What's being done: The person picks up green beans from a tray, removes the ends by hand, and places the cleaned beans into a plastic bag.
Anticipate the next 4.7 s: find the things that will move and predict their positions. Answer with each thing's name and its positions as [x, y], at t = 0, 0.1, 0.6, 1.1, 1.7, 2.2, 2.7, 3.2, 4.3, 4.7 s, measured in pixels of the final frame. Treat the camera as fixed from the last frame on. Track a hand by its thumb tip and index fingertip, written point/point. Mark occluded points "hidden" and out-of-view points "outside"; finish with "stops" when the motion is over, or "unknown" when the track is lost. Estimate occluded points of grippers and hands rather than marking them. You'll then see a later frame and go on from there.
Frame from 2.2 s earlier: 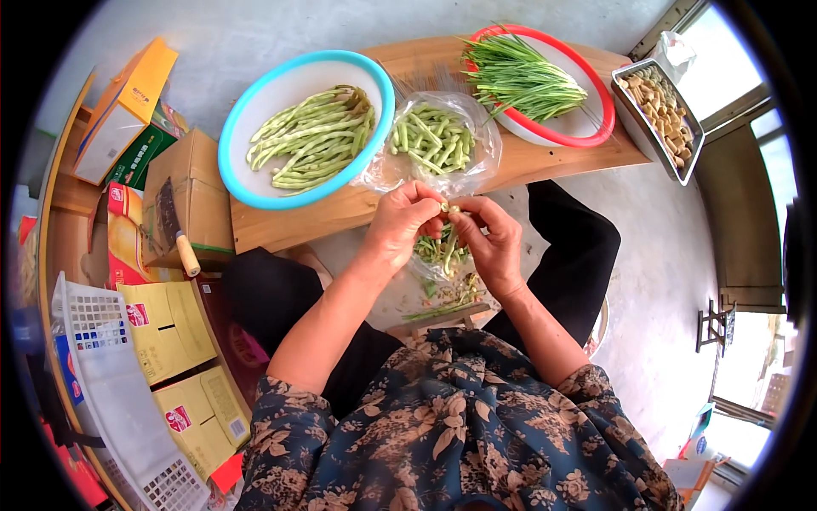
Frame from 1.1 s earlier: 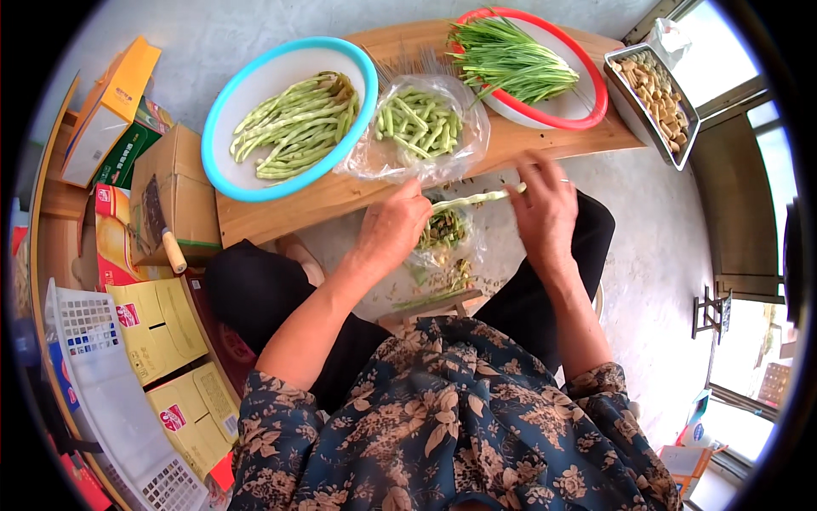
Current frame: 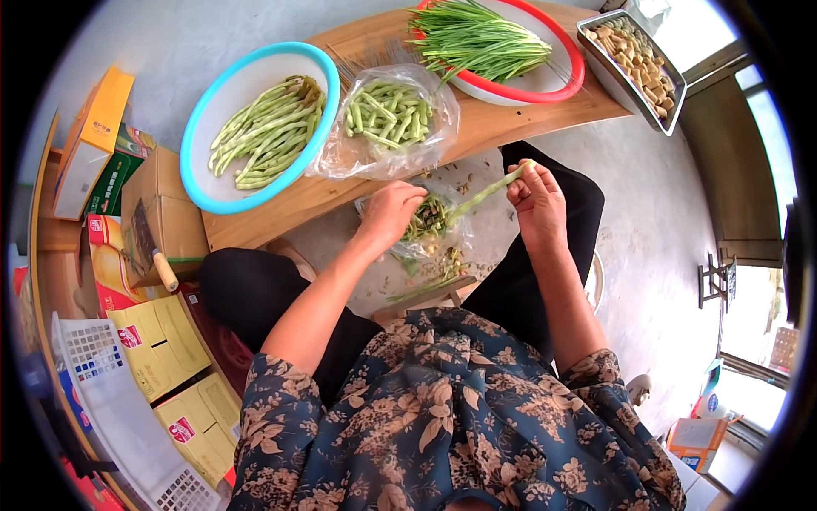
green bean: [485, 193] [483, 195] [462, 185] [475, 191] [447, 188] [476, 177] [413, 185] [414, 187] hidden hidden
left hand: [418, 198]/[419, 189] [436, 205]/[438, 199] [439, 200]/[440, 200] [413, 183]/[424, 190] [432, 195]/[438, 198] [403, 176]/[414, 179] [415, 183]/[417, 187] [418, 186]/[420, 196] [363, 109]/[360, 111] [261, 125]/[265, 123]
right hand: [531, 165]/[523, 163] [521, 169]/[514, 167] [508, 177]/[502, 173] [506, 172]/[499, 171] [468, 184]/[465, 179] [496, 172]/[486, 167] [435, 199]/[437, 185] [438, 206]/[441, 202] [456, 219]/[456, 210] [456, 222]/[454, 207]

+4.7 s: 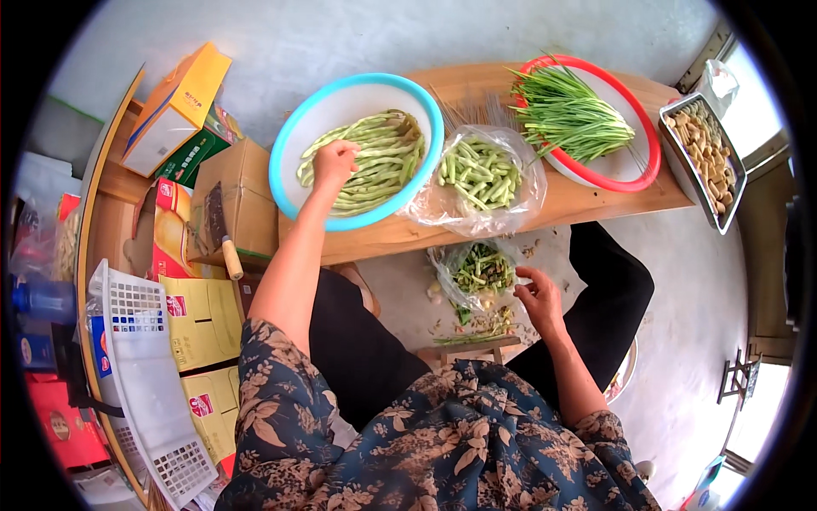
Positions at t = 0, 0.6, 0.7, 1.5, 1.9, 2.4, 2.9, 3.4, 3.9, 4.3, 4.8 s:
green bean: hidden hidden [397, 158] [490, 226] [529, 224] [508, 234] [486, 255] [529, 241] [504, 247] [489, 259] [557, 245]
left hand: [356, 151]/[360, 150] [401, 167]/[397, 164] [395, 153]/[394, 156] [469, 226]/[479, 218] [443, 217]/[451, 209] [461, 231]/[465, 221] [480, 256]/[490, 245] [475, 245]/[476, 235] [490, 258]/[491, 245] [485, 263]/[488, 255] [479, 257]/[480, 248]
right hand: [519, 288]/[519, 273] [511, 295]/[509, 283] [511, 292]/[509, 280] [495, 231]/[488, 219] [547, 217]/[537, 207] [512, 248]/[512, 242] [499, 265]/[504, 260] [542, 228]/[530, 224] [520, 243]/[519, 236] [503, 268]/[499, 258] [572, 240]/[563, 234]

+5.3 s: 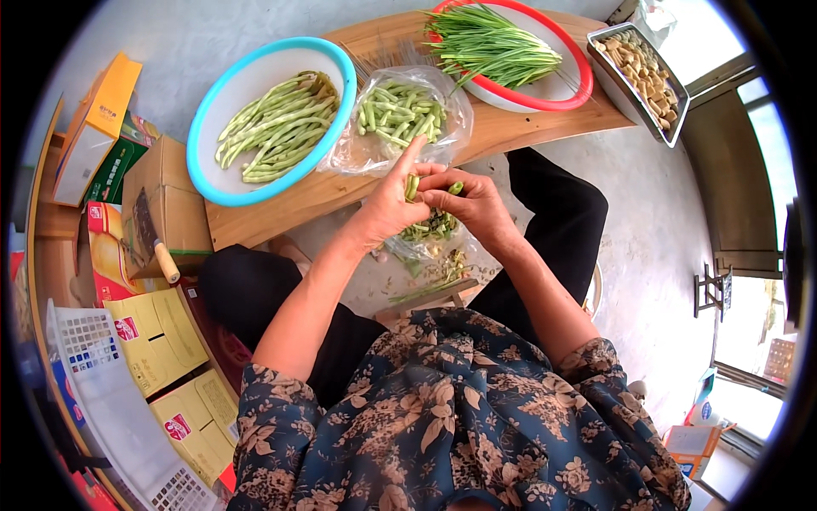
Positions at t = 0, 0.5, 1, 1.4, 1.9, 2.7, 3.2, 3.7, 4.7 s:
green bean: [434, 189] [449, 183] [438, 194] [451, 196] [478, 172] [434, 193] [450, 182] [467, 182] [452, 208]
left hand: [429, 206]/[427, 138] [408, 171]/[418, 158] [422, 196]/[430, 181] [427, 192]/[424, 190] [386, 172]/[389, 170] [420, 191]/[419, 184] [418, 188]/[419, 188] [414, 179]/[424, 180] [426, 190]/[422, 191]
right hand: [428, 194]/[423, 187] [454, 180]/[450, 182] [445, 200]/[446, 190] [438, 199]/[441, 189] [494, 160]/[486, 161] [443, 198]/[442, 191] [447, 185]/[444, 181] [484, 177]/[465, 171] [460, 199]/[449, 199]

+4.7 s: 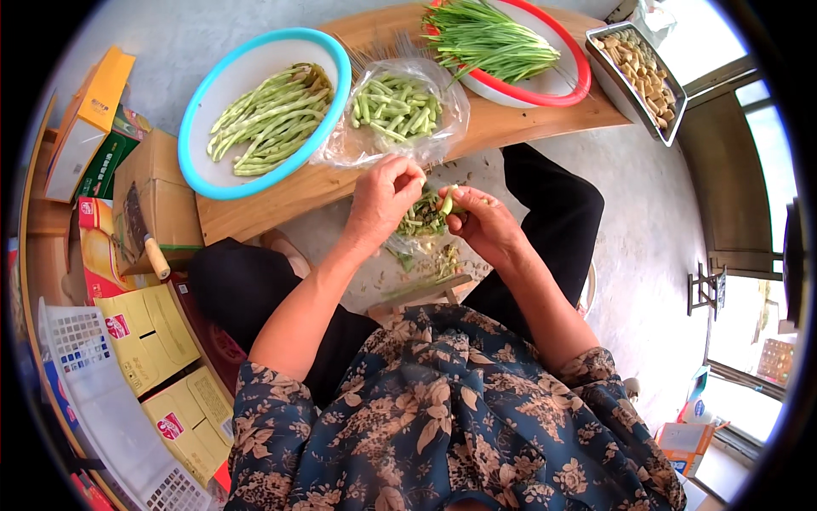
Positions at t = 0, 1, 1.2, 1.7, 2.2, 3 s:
green bean: hidden hidden hidden hidden [416, 51] [482, 186]
left hand: [422, 184]/[418, 185] [379, 193]/[373, 191] [305, 118]/[307, 117] [274, 116]/[277, 111] [384, 111]/[376, 95] [421, 179]/[431, 162]
right hand: [457, 194]/[445, 194] [484, 200]/[476, 194] [477, 202]/[469, 198] [479, 205]/[470, 202] [450, 102]/[435, 85] [438, 185]/[449, 180]

